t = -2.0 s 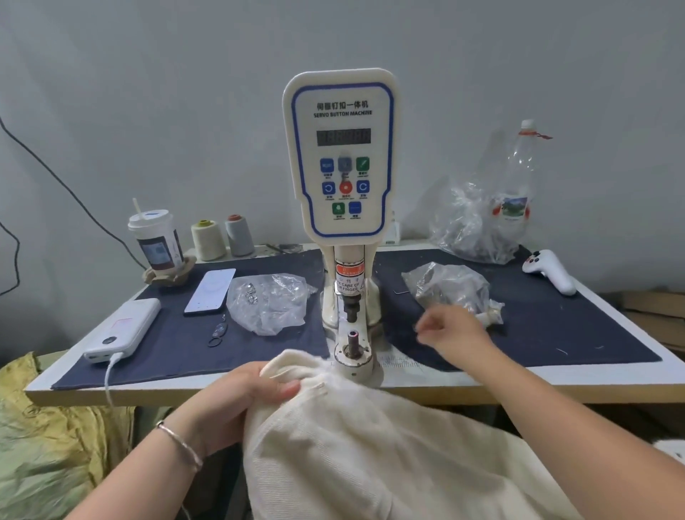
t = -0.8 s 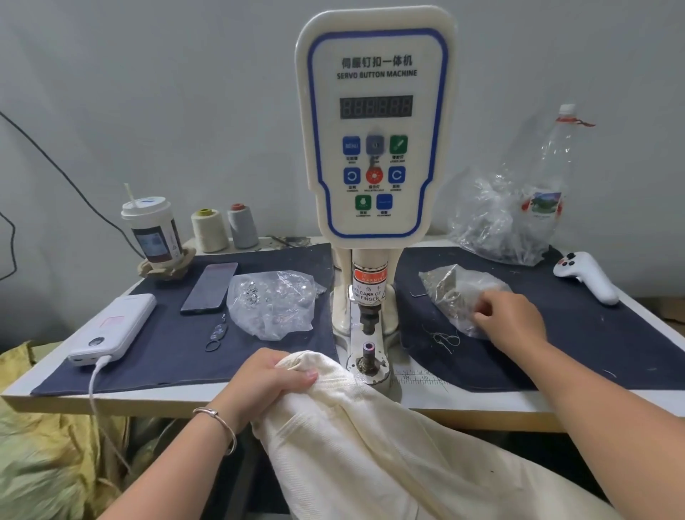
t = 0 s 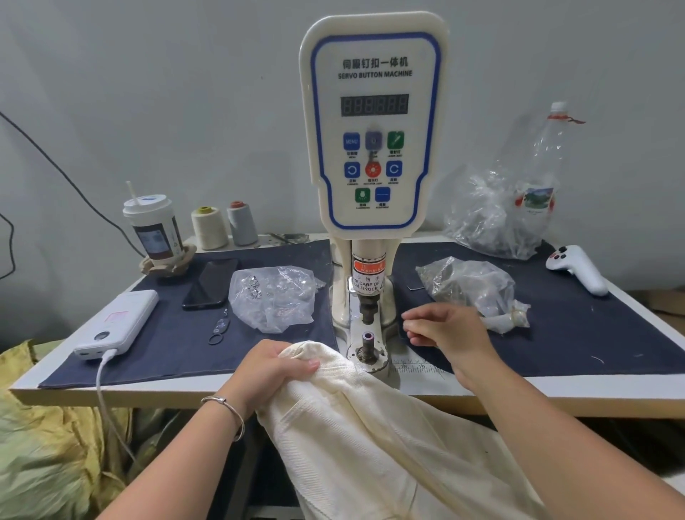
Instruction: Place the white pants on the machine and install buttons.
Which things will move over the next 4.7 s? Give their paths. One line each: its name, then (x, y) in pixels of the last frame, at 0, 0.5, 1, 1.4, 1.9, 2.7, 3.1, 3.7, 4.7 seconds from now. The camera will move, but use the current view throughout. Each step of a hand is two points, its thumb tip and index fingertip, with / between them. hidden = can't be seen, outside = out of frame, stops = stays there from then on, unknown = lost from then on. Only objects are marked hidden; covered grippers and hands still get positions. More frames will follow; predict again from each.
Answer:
white pants: (380, 442) (378, 443) (379, 443) (379, 442) (379, 443) (364, 438) (319, 433) (312, 433) (312, 436)
left hand: (319, 366)/(302, 377) (318, 366)/(306, 376) (319, 366)/(309, 372) (320, 367)/(308, 370) (320, 367)/(305, 372) (320, 366)/(310, 369) (297, 344)/(305, 335) (303, 344)/(312, 341) (302, 354)/(309, 340)
right hand: (407, 324)/(403, 317) (379, 329)/(376, 322) (368, 331)/(369, 320) (377, 330)/(376, 319) (398, 338)/(388, 316) (400, 328)/(392, 323) (266, 298)/(256, 290) (275, 291)/(275, 278) (270, 294)/(263, 292)

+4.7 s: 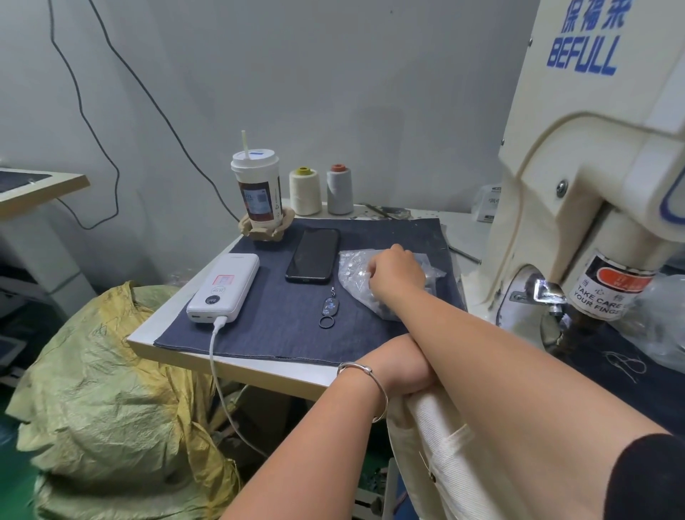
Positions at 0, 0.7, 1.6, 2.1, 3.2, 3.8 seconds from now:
white pants: (441, 461) (501, 504) (551, 510) (557, 512) outside (613, 519)
left hand: (432, 359)/(433, 341) (411, 377)/(433, 362) (475, 385)/(449, 386) (476, 384)/(452, 390) outside/(641, 483) (543, 385)/(545, 383)
right hand: (381, 276)/(371, 272) (389, 268)/(389, 274) (552, 355)/(566, 357) (550, 357)/(560, 356) outside (610, 383)/(563, 373)

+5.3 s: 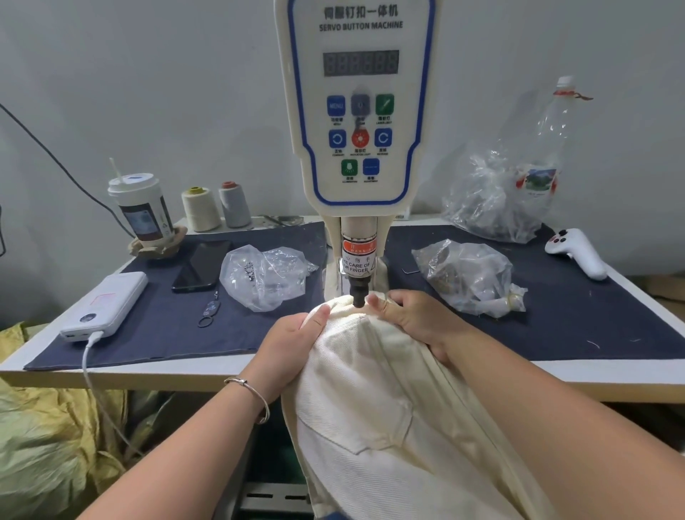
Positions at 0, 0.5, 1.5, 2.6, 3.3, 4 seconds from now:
white pants: (385, 413) (383, 412) (379, 414) (381, 403) (398, 453) (445, 482)
metal button cap: hidden hidden hidden (362, 310) (353, 447) (291, 485)
left hand: (326, 301)/(319, 338) (327, 304)/(311, 329) (329, 317)/(306, 332) (326, 295)/(302, 326) (349, 371)/(351, 374) (287, 426)/(343, 396)
right hand: (362, 294)/(375, 314) (377, 290)/(387, 310) (387, 300)/(392, 312) (393, 280)/(397, 295) (362, 382)/(370, 344) (474, 420)/(424, 389)

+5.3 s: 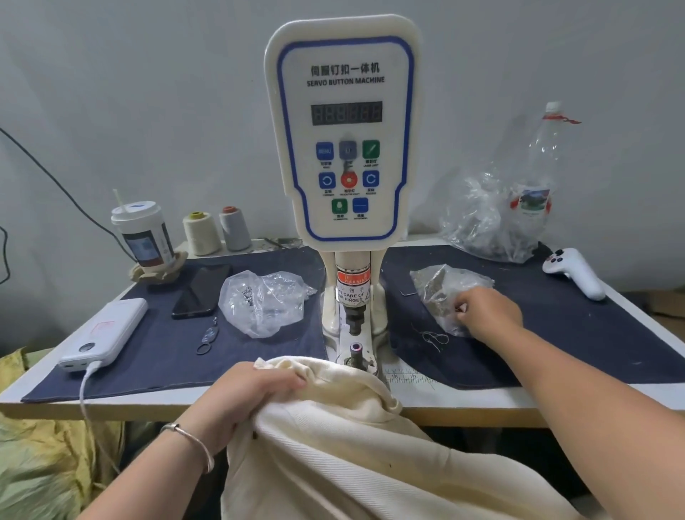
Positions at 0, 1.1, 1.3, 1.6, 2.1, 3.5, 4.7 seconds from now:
white pants: (359, 450) (355, 462) (347, 463) (347, 463) (346, 463) (300, 446) (297, 446)
left hand: (302, 387)/(300, 393) (309, 391)/(302, 390) (308, 390)/(301, 387) (309, 391)/(301, 390) (307, 390)/(299, 390) (302, 376)/(300, 367) (302, 365)/(315, 359)
right hand: (458, 313)/(452, 316) (390, 319)/(391, 323) (358, 337)/(361, 343) (355, 336)/(360, 342) (357, 340)/(358, 342) (260, 299)/(244, 293) (261, 297)/(259, 287)

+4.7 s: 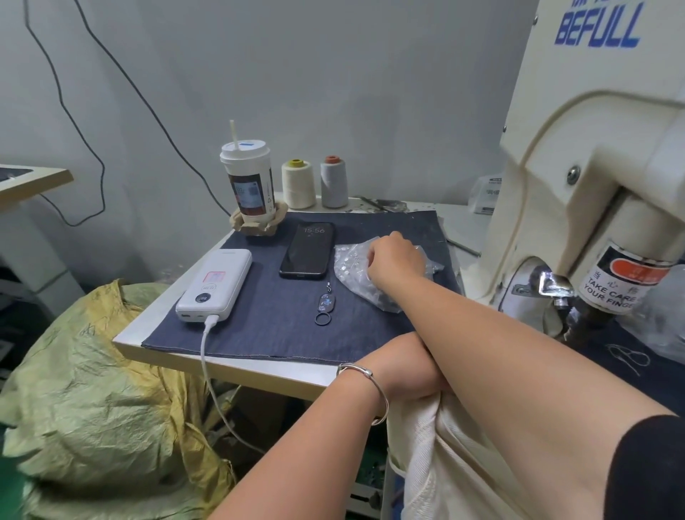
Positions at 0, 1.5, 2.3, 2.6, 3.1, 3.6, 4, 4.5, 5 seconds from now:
white pants: (449, 461) (528, 501) (530, 503) (533, 510) outside outside (615, 512) (588, 477) (586, 469)
small silver button backing: hidden hidden (578, 363) (574, 363) (601, 374) (636, 389) hidden hidden hidden
left hand: (452, 361)/(468, 356) (481, 393)/(458, 395) (488, 396)/(448, 391) (482, 395)/(452, 394) (648, 473)/(608, 455) outside/(591, 489) (523, 377)/(524, 374) (509, 322)/(494, 346) (527, 329)/(502, 341)
right hand: (378, 267)/(373, 254) (631, 395)/(641, 405) (559, 353)/(590, 359) (564, 351)/(575, 355) outside/(570, 392) outside/(678, 463) (611, 348)/(581, 360) (598, 326)/(654, 363) (591, 318)/(656, 360)

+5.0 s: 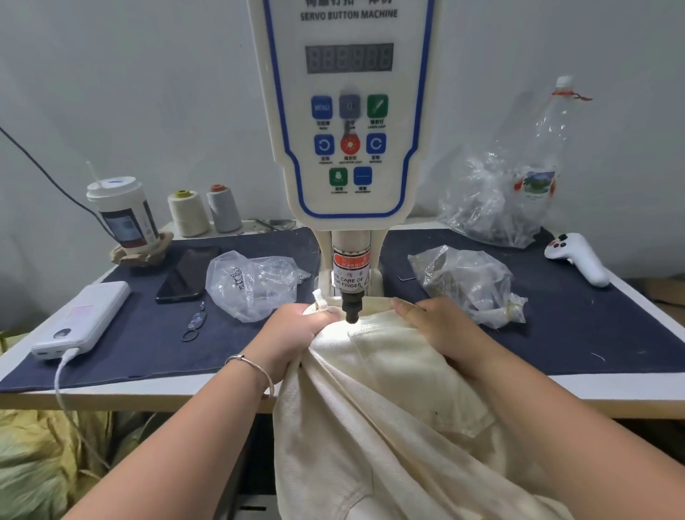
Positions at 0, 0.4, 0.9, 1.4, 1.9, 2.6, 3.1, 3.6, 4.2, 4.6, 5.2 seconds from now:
white pants: (385, 418) (377, 424) (371, 429) (372, 427) (372, 429) (375, 476) outside outside (368, 450) (351, 427) (347, 427)
metal button cap: hidden hidden hidden hidden (355, 332) (313, 414) outside outside (255, 458) hidden hidden
left hand: (342, 315)/(333, 329) (329, 328)/(314, 344) (330, 330)/(320, 345) (332, 329)/(323, 345) (332, 325)/(317, 347) (303, 399)/(303, 402) (374, 498)/(366, 463) (297, 484)/(357, 400) (320, 355)/(329, 361) (319, 348)/(301, 371) (318, 350)/(308, 370)
right hand: (390, 300)/(428, 324) (392, 306)/(412, 338) (414, 325)/(415, 338) (414, 312)/(414, 328) (410, 311)/(412, 327) (393, 360)/(381, 373) (336, 436)/(358, 403) (429, 385)/(388, 364) (500, 299)/(485, 303) (461, 302)/(464, 298) (464, 289)/(463, 291)

